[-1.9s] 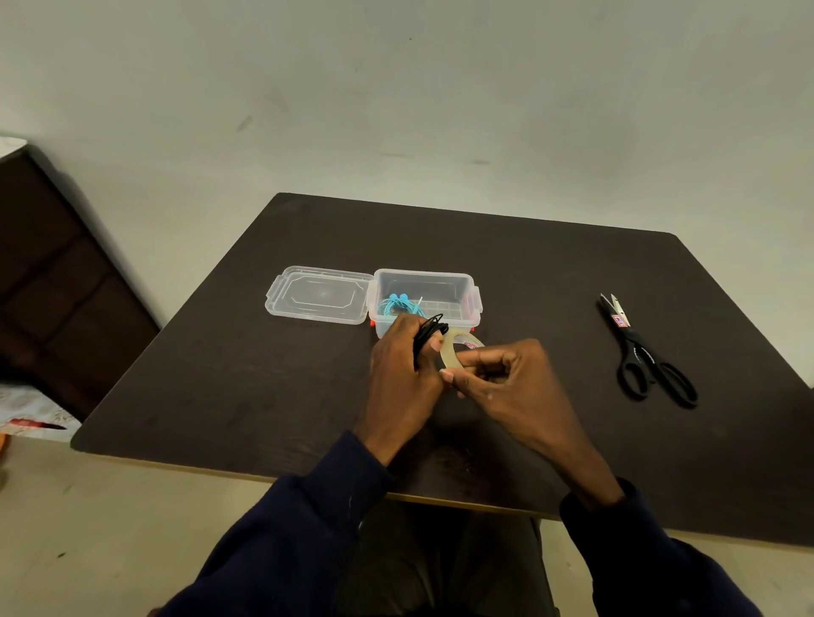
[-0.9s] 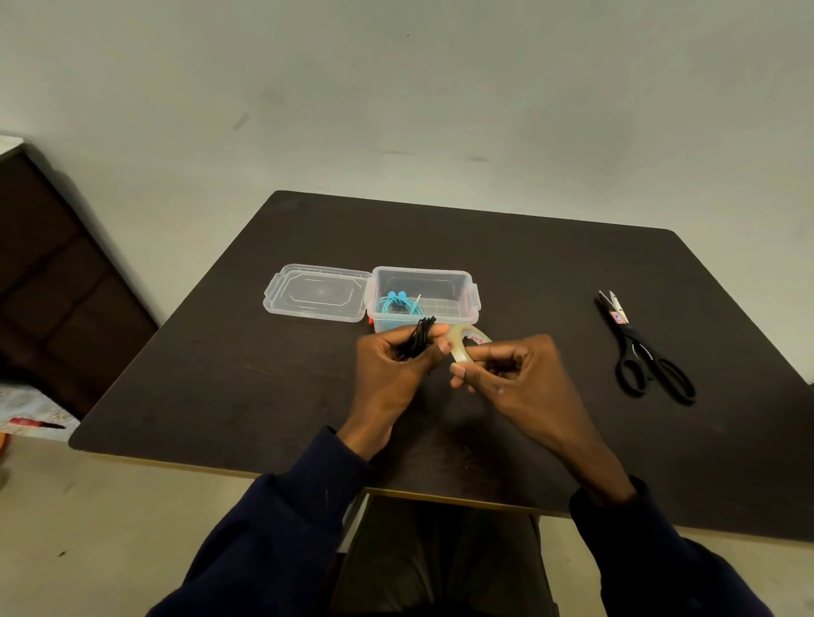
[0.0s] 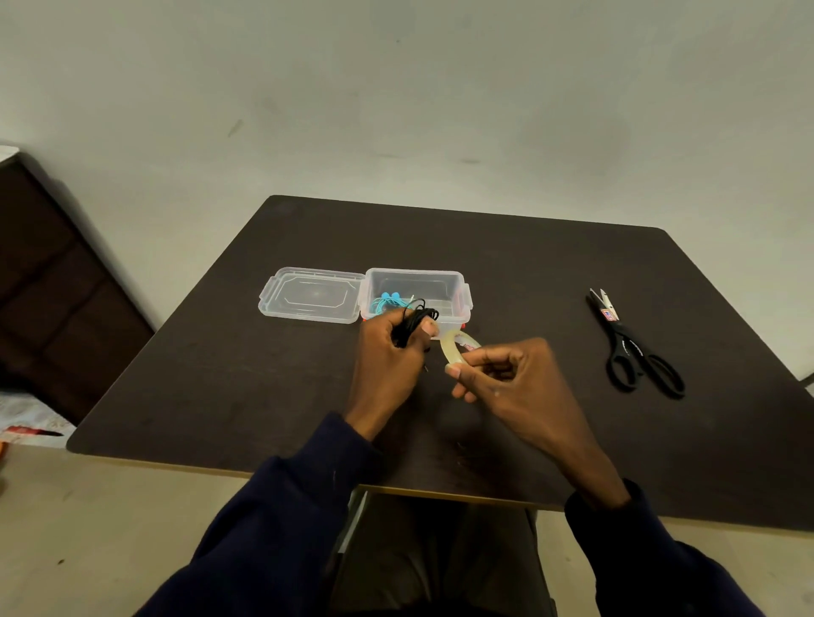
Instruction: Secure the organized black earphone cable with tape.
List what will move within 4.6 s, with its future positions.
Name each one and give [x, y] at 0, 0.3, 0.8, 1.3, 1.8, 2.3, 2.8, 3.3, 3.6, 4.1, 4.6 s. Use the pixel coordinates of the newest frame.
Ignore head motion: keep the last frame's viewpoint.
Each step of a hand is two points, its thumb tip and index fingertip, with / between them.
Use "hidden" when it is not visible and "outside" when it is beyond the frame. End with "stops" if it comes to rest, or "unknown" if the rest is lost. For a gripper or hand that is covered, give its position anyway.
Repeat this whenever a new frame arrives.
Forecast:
black earphone cable: [413, 323] [422, 322] [447, 279] [474, 250] [472, 249] [446, 251] [428, 247] [429, 246] [434, 247] [429, 247] [415, 238]
roll of clear tape: [463, 354] [480, 358] [497, 359] [496, 324] [492, 328] [463, 330] [452, 323] stops
black-handled scissors: [628, 346] [628, 346] [628, 346] [628, 346] [620, 335] [567, 316] [544, 334] [531, 360] [516, 350] [514, 347] [521, 347]
left hand: [427, 319]/[431, 319] [429, 312]/[437, 316] [463, 270]/[464, 285] [493, 248]/[491, 260] [489, 251]/[487, 265] [464, 251]/[464, 263] [445, 245]/[446, 255] [446, 245]/[446, 255] [449, 248]/[450, 257] [447, 247]/[445, 257] [429, 232]/[432, 241]
right hand: [452, 367]/[449, 366] [475, 383]/[469, 389] [498, 400]/[490, 379] [538, 366]/[534, 341] [589, 364]/[632, 352] [550, 326]/[553, 326] [550, 342]/[524, 326] [539, 364]/[505, 351] [522, 355]/[489, 341] [519, 351]/[491, 336] [525, 351]/[497, 336]

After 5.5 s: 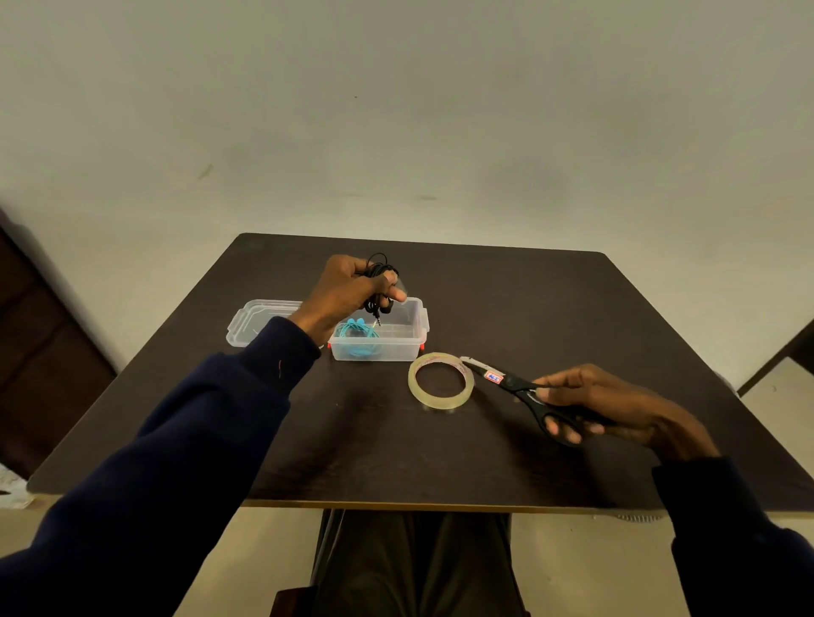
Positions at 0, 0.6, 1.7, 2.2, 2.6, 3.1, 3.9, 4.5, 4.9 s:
black earphone cable: [379, 282] [373, 294] [396, 307] [391, 315] [401, 319] [415, 326] [416, 324] [422, 329] [427, 336]
roll of clear tape: [440, 380] [436, 380] hidden [565, 358] stops
black-handled scissors: [525, 392] [455, 365] [605, 371] stops
small piece of clear tape: [399, 288] [392, 301] [414, 310] [420, 317] [424, 323] [431, 329] [442, 327] [438, 337] [439, 336]
left hand: [391, 275]/[396, 283] [386, 289]/[390, 292] [410, 299]/[411, 307] [405, 307]/[407, 312] [412, 304]/[417, 313] [412, 300]/[432, 317] [413, 304]/[432, 311] [425, 322]/[430, 325] [428, 331]/[441, 319]
right hand: [537, 396]/[519, 400] [431, 384]/[471, 366] [503, 331]/[520, 315] [420, 320]/[422, 313] [433, 323]/[428, 323] [436, 335]/[435, 337] [448, 335]/[445, 334] [441, 344]/[440, 345] [439, 340]/[436, 337]

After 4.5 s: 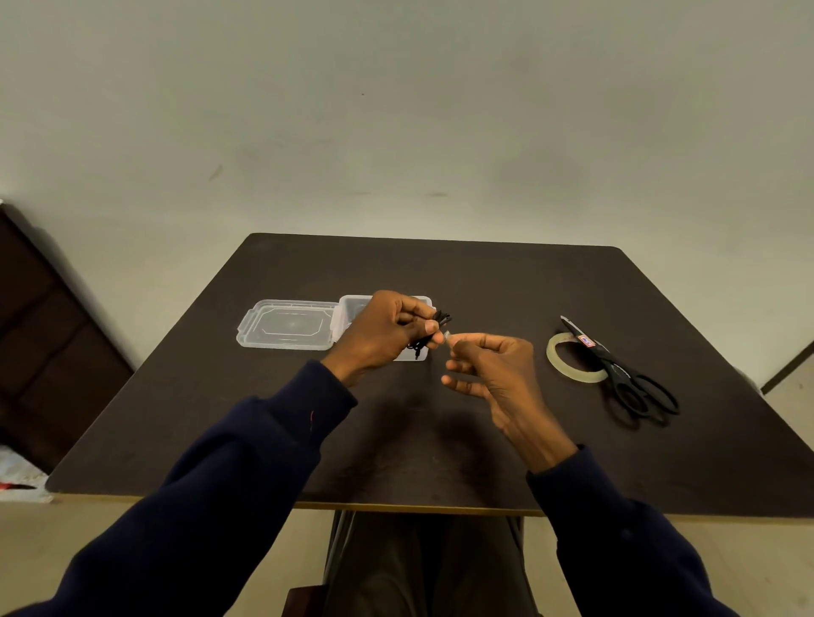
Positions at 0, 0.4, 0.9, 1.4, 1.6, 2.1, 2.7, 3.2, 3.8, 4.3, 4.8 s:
black earphone cable: [431, 328] [437, 336] [437, 339] [451, 338] [457, 336] [465, 334] [488, 332] [488, 337] [494, 348] [503, 349] [496, 349]
left hand: [434, 322]/[439, 325] [437, 331]/[450, 318] [438, 337]/[451, 320] [448, 343]/[464, 317] [452, 345]/[467, 316] [468, 341]/[475, 315] [492, 352]/[491, 321] [493, 353]/[499, 322] [502, 360]/[498, 328] [500, 369]/[501, 334] [495, 366]/[504, 335]
right hand: [451, 344]/[449, 344] [449, 340]/[446, 337] [462, 342]/[450, 336] [461, 352]/[452, 337] [465, 343]/[458, 336] [472, 332]/[463, 336] [490, 330]/[487, 349] [492, 330]/[488, 337] [506, 326]/[494, 345] [496, 340]/[498, 352] [490, 344]/[493, 342]

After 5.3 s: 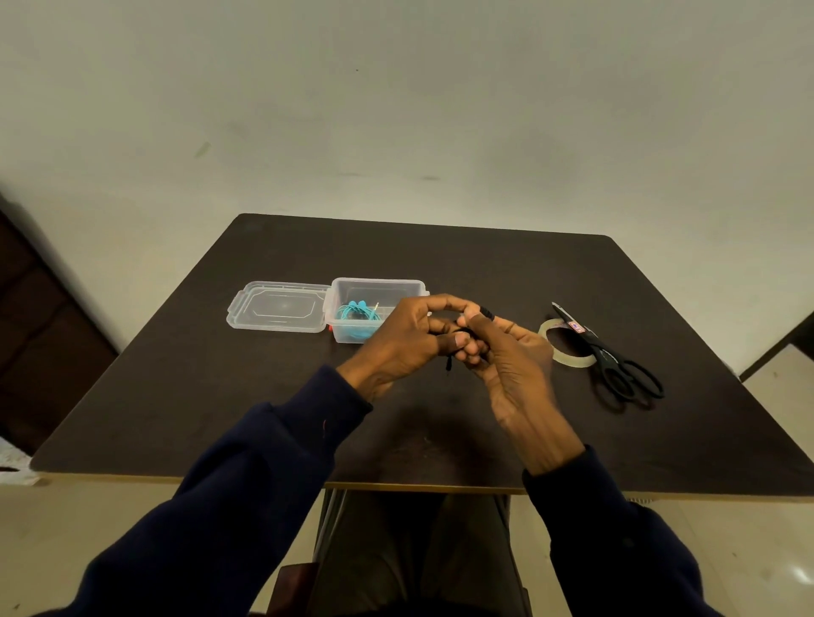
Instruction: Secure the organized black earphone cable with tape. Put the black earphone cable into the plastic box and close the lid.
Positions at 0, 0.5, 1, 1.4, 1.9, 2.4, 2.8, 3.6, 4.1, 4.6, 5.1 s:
black earphone cable: [468, 327] [449, 330] [449, 339] [447, 337] [443, 337] [441, 319] [442, 323] [439, 331] [431, 338] [438, 326] [424, 319]
left hand: [466, 336]/[476, 310] [453, 326]/[464, 313] [452, 316]/[465, 323] [452, 320]/[451, 319] [452, 316]/[459, 322] [444, 306]/[453, 318] [445, 322]/[449, 319] [438, 306]/[442, 316] [420, 309]/[430, 322] [411, 293]/[423, 307] [403, 314]/[406, 305]
right hand: [467, 314]/[466, 317] [457, 309]/[456, 321] [466, 310]/[464, 325] [469, 320]/[462, 321] [460, 308]/[461, 309] [462, 303]/[461, 283] [456, 308]/[450, 294] [454, 313]/[449, 301] [446, 323]/[442, 311] [455, 309]/[455, 301] [446, 314]/[446, 303]

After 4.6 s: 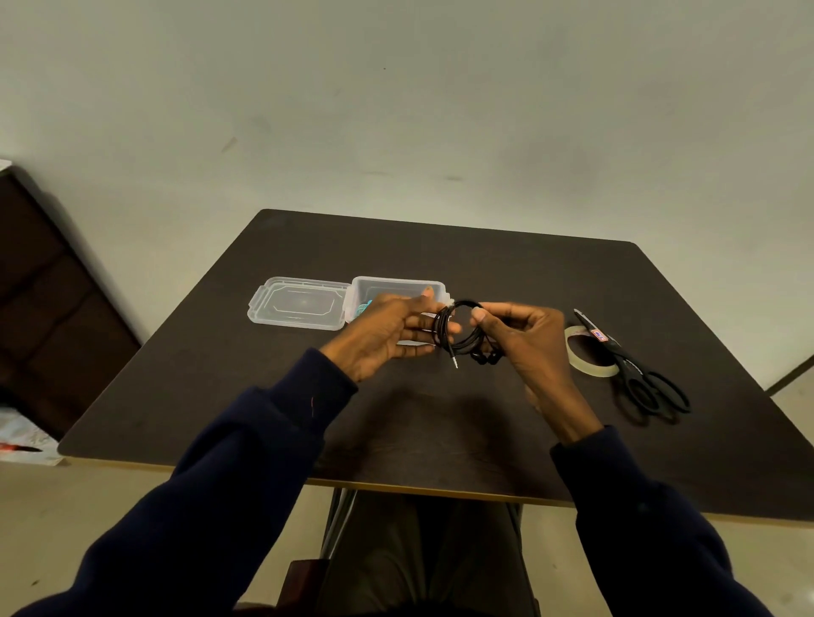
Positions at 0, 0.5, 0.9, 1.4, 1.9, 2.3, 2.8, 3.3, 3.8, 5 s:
black earphone cable: [462, 329] [448, 322] [451, 298] [437, 292] [440, 319] [438, 323] [463, 327] stops
clear plastic box: [398, 307] [398, 307] [398, 311] [425, 322] [419, 322] [419, 322] [422, 322] [447, 329] [452, 333] [452, 333]
clear plastic lid: [300, 303] [300, 303] [300, 303] [300, 303] [300, 303] [300, 303] [300, 303] [300, 303] [313, 308] [461, 321]
small piece of clear tape: [449, 305] [440, 294] [444, 270] [434, 267] [438, 301] [438, 306] [457, 313] [457, 313] [457, 313] hidden
left hand: [434, 294]/[444, 309] [425, 316]/[428, 307] [344, 292]/[338, 288] [377, 313]/[377, 314] [379, 314]/[376, 317] [379, 314]/[376, 317] [379, 315]/[378, 316] [323, 322]/[324, 305] [317, 327]/[323, 322] [391, 331]/[387, 311]
right hand: [478, 312]/[478, 304] [468, 317]/[468, 306] [472, 294]/[476, 285] [450, 289]/[458, 284] [448, 312]/[460, 296] [457, 313]/[466, 293] [459, 306]/[462, 311] [497, 322]/[499, 313] [532, 315]/[525, 302] [511, 335]/[528, 304]

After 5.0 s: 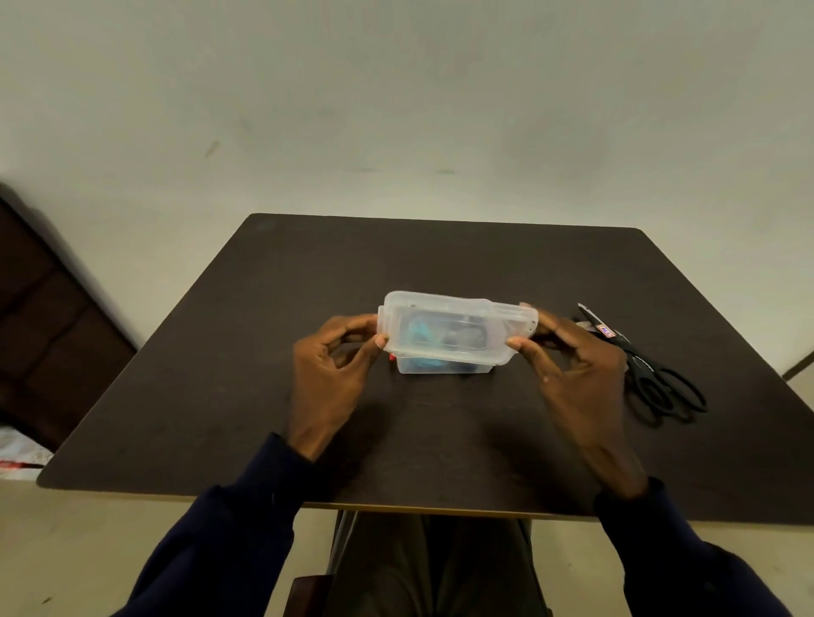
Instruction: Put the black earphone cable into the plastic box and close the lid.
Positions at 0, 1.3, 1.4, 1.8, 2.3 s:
clear plastic box: [445, 350] [445, 344] [445, 343] [443, 333] [443, 320]
clear plastic lid: [455, 327] [444, 324] [445, 323] [442, 314] [443, 302]
left hand: [381, 341]/[376, 319] [399, 321]/[395, 286] [401, 314]/[404, 286] [399, 307]/[395, 283] [399, 294]/[396, 276]
right hand: [510, 341]/[527, 306] [493, 304]/[494, 296] [496, 301]/[495, 312] [493, 294]/[492, 300] [491, 288]/[486, 299]

